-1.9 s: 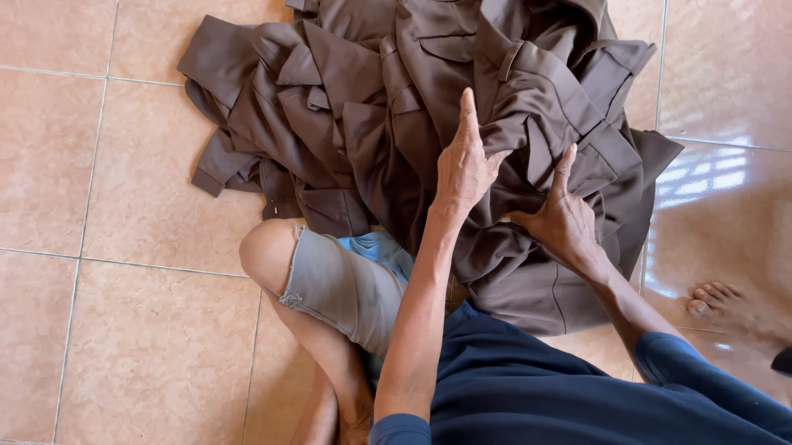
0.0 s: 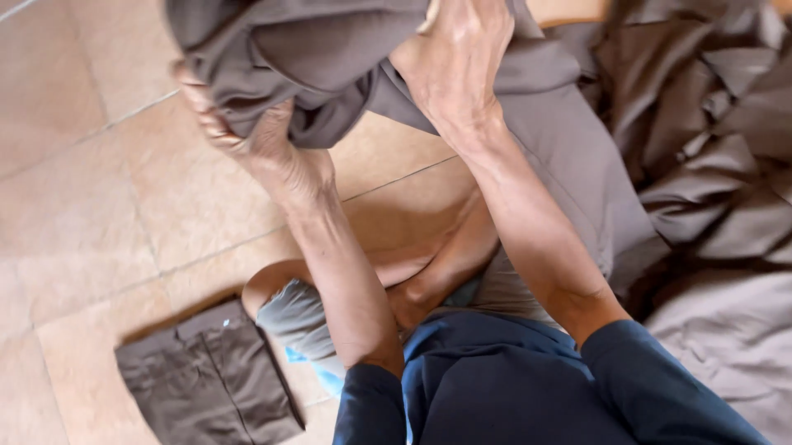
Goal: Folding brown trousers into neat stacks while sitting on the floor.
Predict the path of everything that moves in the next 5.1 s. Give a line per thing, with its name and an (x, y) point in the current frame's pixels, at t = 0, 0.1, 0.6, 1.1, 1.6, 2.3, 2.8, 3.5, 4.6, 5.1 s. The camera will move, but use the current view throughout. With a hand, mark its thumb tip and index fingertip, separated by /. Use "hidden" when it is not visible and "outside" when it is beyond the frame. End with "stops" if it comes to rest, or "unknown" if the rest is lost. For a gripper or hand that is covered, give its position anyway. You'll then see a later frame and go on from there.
brown trousers: (396, 74) (391, 93) (450, 133) (399, 142) (371, 144) (356, 141) (359, 139) (347, 121) (359, 144) (360, 138)
left hand: (295, 85)/(210, 61) (295, 107)/(237, 98) (402, 199)/(364, 191) (322, 194)/(285, 178) (418, 197)/(390, 163) (338, 196)/(339, 187) (416, 165)/(380, 154) (249, 147)/(248, 143) (344, 187)/(330, 181) (373, 210)/(336, 195)
right hand: (399, 1)/outside (397, 43)/outside (528, 182)/(590, 133) (432, 140)/(460, 136) (436, 187)/(448, 142) (401, 174)/(425, 150) (422, 100)/(424, 69) (477, 144)/(487, 114) (441, 141)/(445, 135) (411, 143)/(398, 117)

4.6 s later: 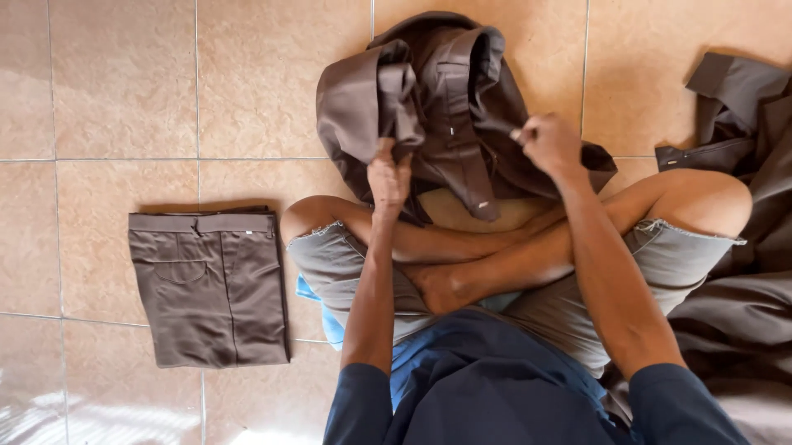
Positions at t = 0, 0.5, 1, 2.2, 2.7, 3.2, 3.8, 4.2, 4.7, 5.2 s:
brown trousers: (439, 111) (448, 110) (453, 99) (452, 105) (452, 97) (461, 115) (445, 110) (449, 106) (458, 128) (444, 126)
left hand: (409, 154)/(397, 143) (435, 193)/(399, 162) (391, 171)/(370, 144) (433, 158)/(420, 125) (520, 189)/(502, 102) (493, 206)/(500, 179) (341, 142)/(347, 144) (337, 103)/(336, 94) (545, 129)/(546, 108) (513, 159)/(517, 137)
right hand: (527, 134)/(534, 129) (499, 131)/(497, 98) (519, 112)/(538, 127) (563, 111)/(563, 95) (530, 174)/(522, 152) (523, 183)/(528, 158) (558, 204)/(561, 157) (566, 156)/(573, 166) (553, 213)/(561, 159) (537, 190)/(549, 144)

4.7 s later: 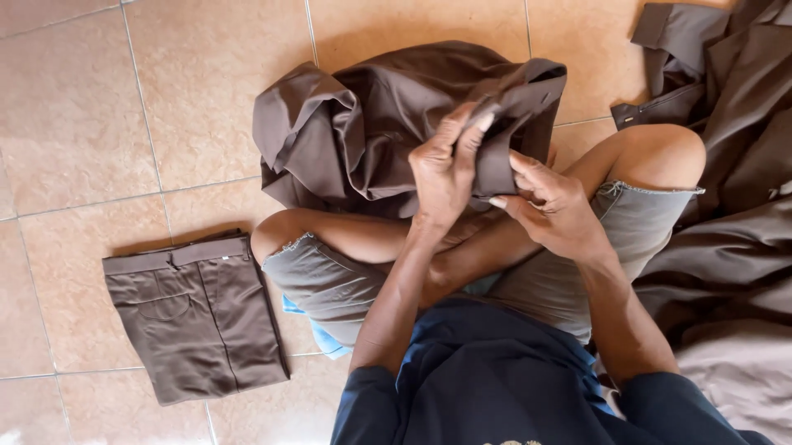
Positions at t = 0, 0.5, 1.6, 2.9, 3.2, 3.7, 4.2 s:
brown trousers: (402, 130) (388, 130) (392, 128) (489, 80) (478, 81) (456, 88) (459, 95)
left hand: (484, 121)/(481, 101) (459, 153)/(458, 132) (520, 143)/(523, 110) (322, 169)/(324, 170) (306, 159)/(301, 155) (281, 150)/(280, 150) (285, 148)/(277, 155)
right hand: (507, 200)/(505, 147) (487, 180)/(489, 134) (321, 212)/(317, 159) (568, 135)/(547, 119) (562, 138)/(563, 132) (528, 142)/(513, 130) (508, 154)/(512, 150)

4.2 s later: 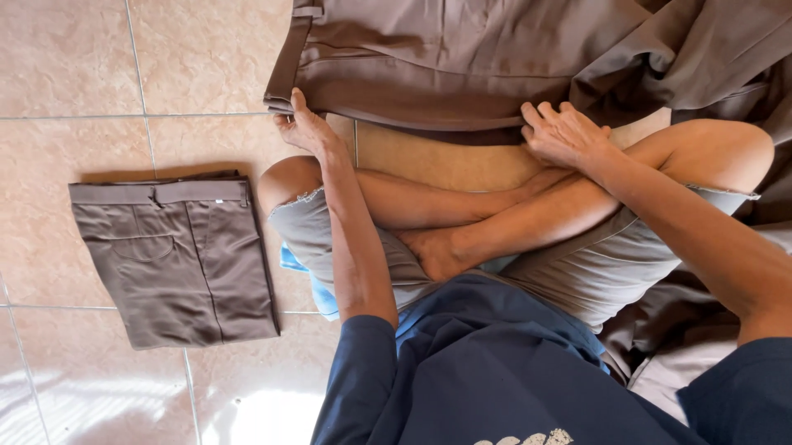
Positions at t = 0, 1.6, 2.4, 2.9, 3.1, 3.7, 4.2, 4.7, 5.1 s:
brown trousers: (495, 62) (483, 52) (479, 48) (389, 83) (375, 77) (436, 18) (421, 52) (411, 58) (417, 50)
left hand: (293, 95)/(283, 101) (243, 114)/(245, 112) (446, 112)/(462, 85) (267, 73)/(270, 56) (231, 81)/(236, 67) (257, 110)/(265, 98) (388, 119)/(379, 87) (399, 98)/(373, 71) (391, 98)/(365, 74)
right hand: (536, 134)/(541, 130) (532, 91)/(537, 100) (499, 93)/(509, 101) (518, 127)/(531, 120) (533, 114)/(532, 109) (612, 67)/(614, 59) (563, 92)/(573, 57) (596, 54)/(610, 52) (591, 46)/(597, 64)

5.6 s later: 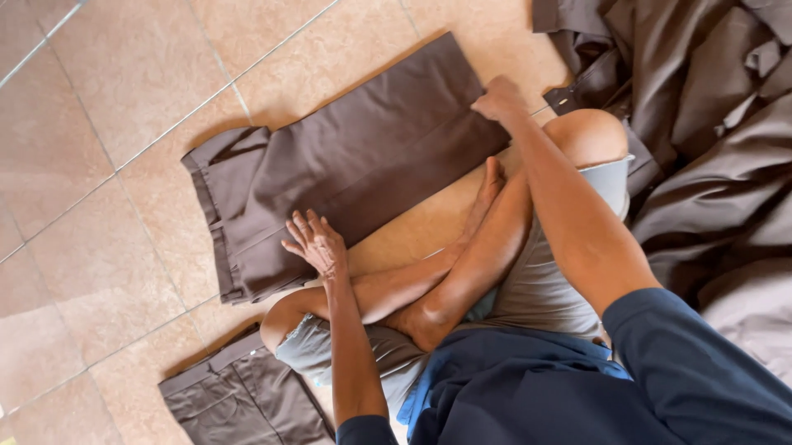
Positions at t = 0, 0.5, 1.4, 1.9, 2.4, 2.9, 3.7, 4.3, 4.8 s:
brown trousers: (346, 167) (346, 174) (330, 175) (339, 170) (338, 173) (332, 175) (334, 170) (277, 209) (309, 182)
left hand: (323, 220)/(310, 212) (319, 213)/(287, 213) (367, 211)/(333, 193) (366, 206)/(332, 188) (366, 208)/(330, 190) (365, 206)/(329, 186) (367, 217)/(352, 199) (297, 222)/(304, 224) (362, 192)/(348, 199)
right hand: (481, 107)/(490, 104) (478, 109)/(491, 106) (460, 120)/(446, 114) (477, 104)/(492, 101) (483, 107)/(497, 108) (487, 95)/(496, 94) (470, 86)/(479, 86) (357, 167)/(357, 162) (432, 131)/(441, 121)

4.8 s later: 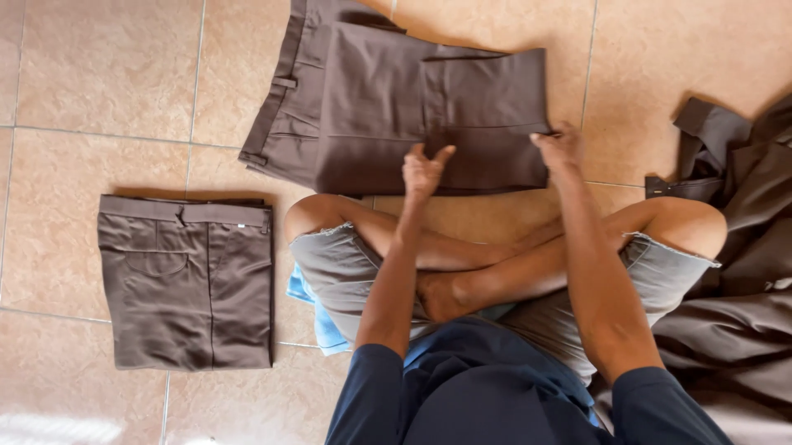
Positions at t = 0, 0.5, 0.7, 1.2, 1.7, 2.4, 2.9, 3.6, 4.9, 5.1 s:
brown trousers: (402, 111) (431, 120) (428, 115) (420, 116) (447, 114) (445, 112) (445, 114) (466, 116) (424, 115) (440, 109)
left hand: (453, 149)/(428, 148) (516, 136)/(503, 121) (428, 132)/(409, 119) (408, 159)/(388, 150) (436, 137)/(422, 134) (433, 131)/(431, 132) (430, 128)/(427, 130) (446, 152)/(445, 141) (468, 198)/(478, 197) (411, 148)/(404, 156)
right hand: (534, 135)/(546, 132) (607, 137)/(610, 137) (590, 130)/(585, 134) (564, 126)/(573, 125) (600, 133)/(611, 135) (560, 119)/(584, 91) (605, 144)/(617, 143) (629, 122)/(635, 127) (506, 142)/(517, 141) (531, 124)/(536, 139)

